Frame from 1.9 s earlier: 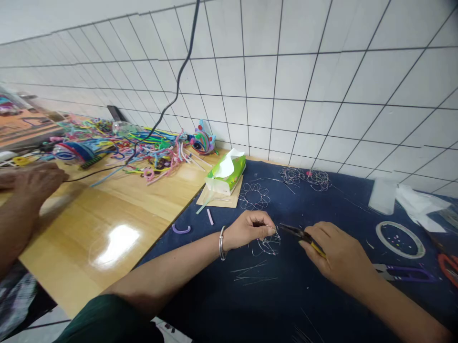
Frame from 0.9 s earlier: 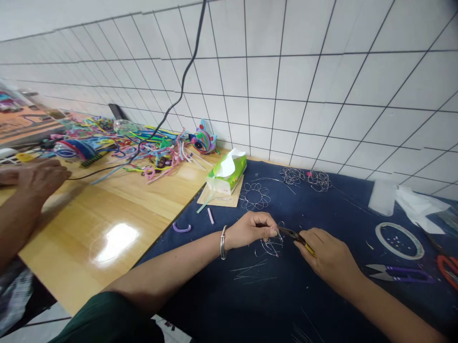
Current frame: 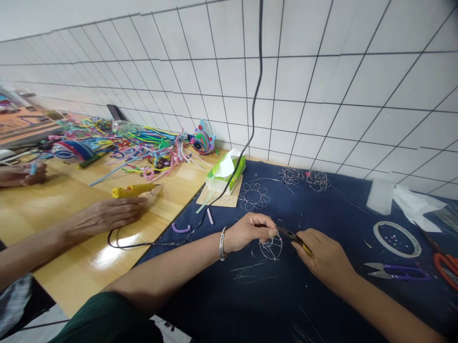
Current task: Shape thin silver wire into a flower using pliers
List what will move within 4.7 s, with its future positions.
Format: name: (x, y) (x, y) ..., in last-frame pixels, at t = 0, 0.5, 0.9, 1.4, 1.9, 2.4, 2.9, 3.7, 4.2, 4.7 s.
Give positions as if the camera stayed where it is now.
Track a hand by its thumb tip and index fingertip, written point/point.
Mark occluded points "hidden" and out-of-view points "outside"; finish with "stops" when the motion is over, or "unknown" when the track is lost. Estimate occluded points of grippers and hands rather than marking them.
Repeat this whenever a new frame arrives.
left hand: (276, 233)/(276, 235) (276, 233)/(274, 234) (274, 233)/(273, 236) (274, 238)/(274, 240) (274, 239)/(274, 240) (273, 239)/(273, 240) (272, 236)/(273, 237) (273, 240)/(274, 241) (269, 238)/(273, 242) (268, 239)/(272, 242)
right hand: (298, 245)/(296, 241) (299, 245)/(298, 241) (300, 248)/(299, 243) (301, 247)/(302, 243) (301, 247)/(303, 244) (301, 248)/(302, 241) (311, 248)/(311, 242) (303, 248)/(302, 243) (308, 246)/(303, 239) (310, 246)/(303, 240)

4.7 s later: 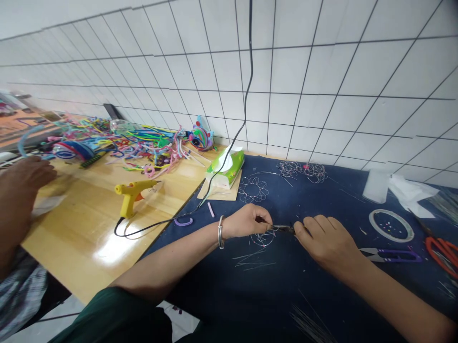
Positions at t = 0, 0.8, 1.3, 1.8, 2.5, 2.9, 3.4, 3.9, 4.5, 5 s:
silver wire flower: (263, 235) (263, 233) (265, 232) (267, 230) (270, 228) stops
left hand: (267, 227)/(271, 230) (272, 225)/(272, 227) (272, 224)/(271, 225) stops
right hand: (306, 232)/(299, 227) (297, 235)/(298, 233) (293, 237)/(293, 237) (291, 239)/(295, 244) (292, 238)/(297, 247) (292, 239)/(297, 247) (292, 238)/(298, 247) (293, 239)/(297, 246) (296, 235)/(296, 228) (299, 234)/(299, 226)

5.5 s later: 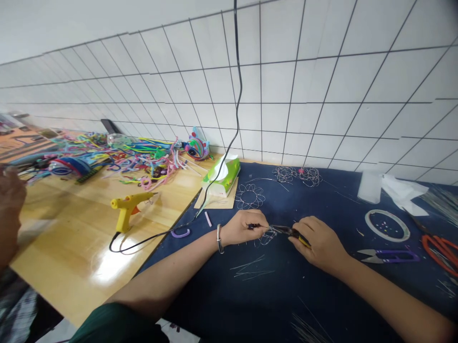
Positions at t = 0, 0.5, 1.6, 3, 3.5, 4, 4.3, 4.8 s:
yellow and black handled pliers: (294, 233) (300, 225) (292, 234) (289, 237) stops
left hand: (265, 230)/(268, 233) (263, 227)/(267, 230) (265, 229)/(270, 234) (263, 235)/(267, 239) (262, 236)/(266, 240) (261, 238)/(265, 242) (262, 239)/(266, 242) (264, 234)/(266, 239)

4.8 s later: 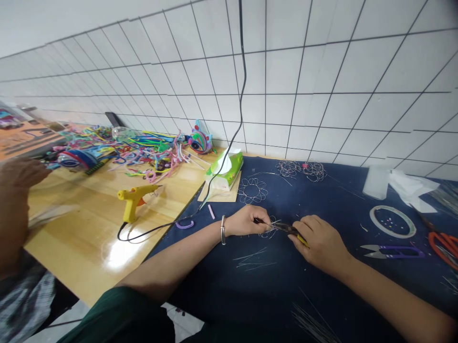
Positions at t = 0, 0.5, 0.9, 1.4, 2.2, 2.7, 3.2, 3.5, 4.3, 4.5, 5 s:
yellow and black handled pliers: (293, 232) (293, 232) (291, 231) (291, 232) (300, 223) (294, 233) stops
right hand: (295, 236)/(296, 231) (295, 236)/(294, 229) (295, 237)/(295, 229) (295, 238)/(295, 229) (303, 230)/(301, 224) (298, 236)/(296, 231) (297, 239)/(295, 232) (295, 240)/(296, 236) (297, 241)/(296, 231) stops

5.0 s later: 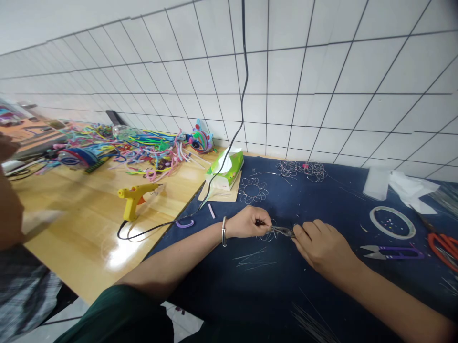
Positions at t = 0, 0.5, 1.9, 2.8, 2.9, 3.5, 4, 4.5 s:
silver wire flower: (269, 232) (270, 232) (270, 227) (272, 219) stops

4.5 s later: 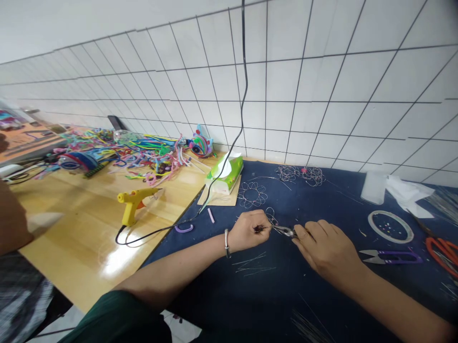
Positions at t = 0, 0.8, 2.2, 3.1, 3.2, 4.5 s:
silver wire flower: (271, 220) (271, 221) (275, 239) (266, 249) (267, 248) (271, 230)
left hand: (265, 228)/(267, 233) (265, 226)/(267, 231) (273, 231)/(275, 228) (272, 239)/(273, 238) (272, 238)/(272, 237) (271, 224)/(273, 224)
right hand: (300, 240)/(298, 229) (301, 238)/(298, 228) (301, 235)/(296, 228) (295, 241)/(289, 234) (295, 240)/(289, 233) (299, 235)/(297, 224)

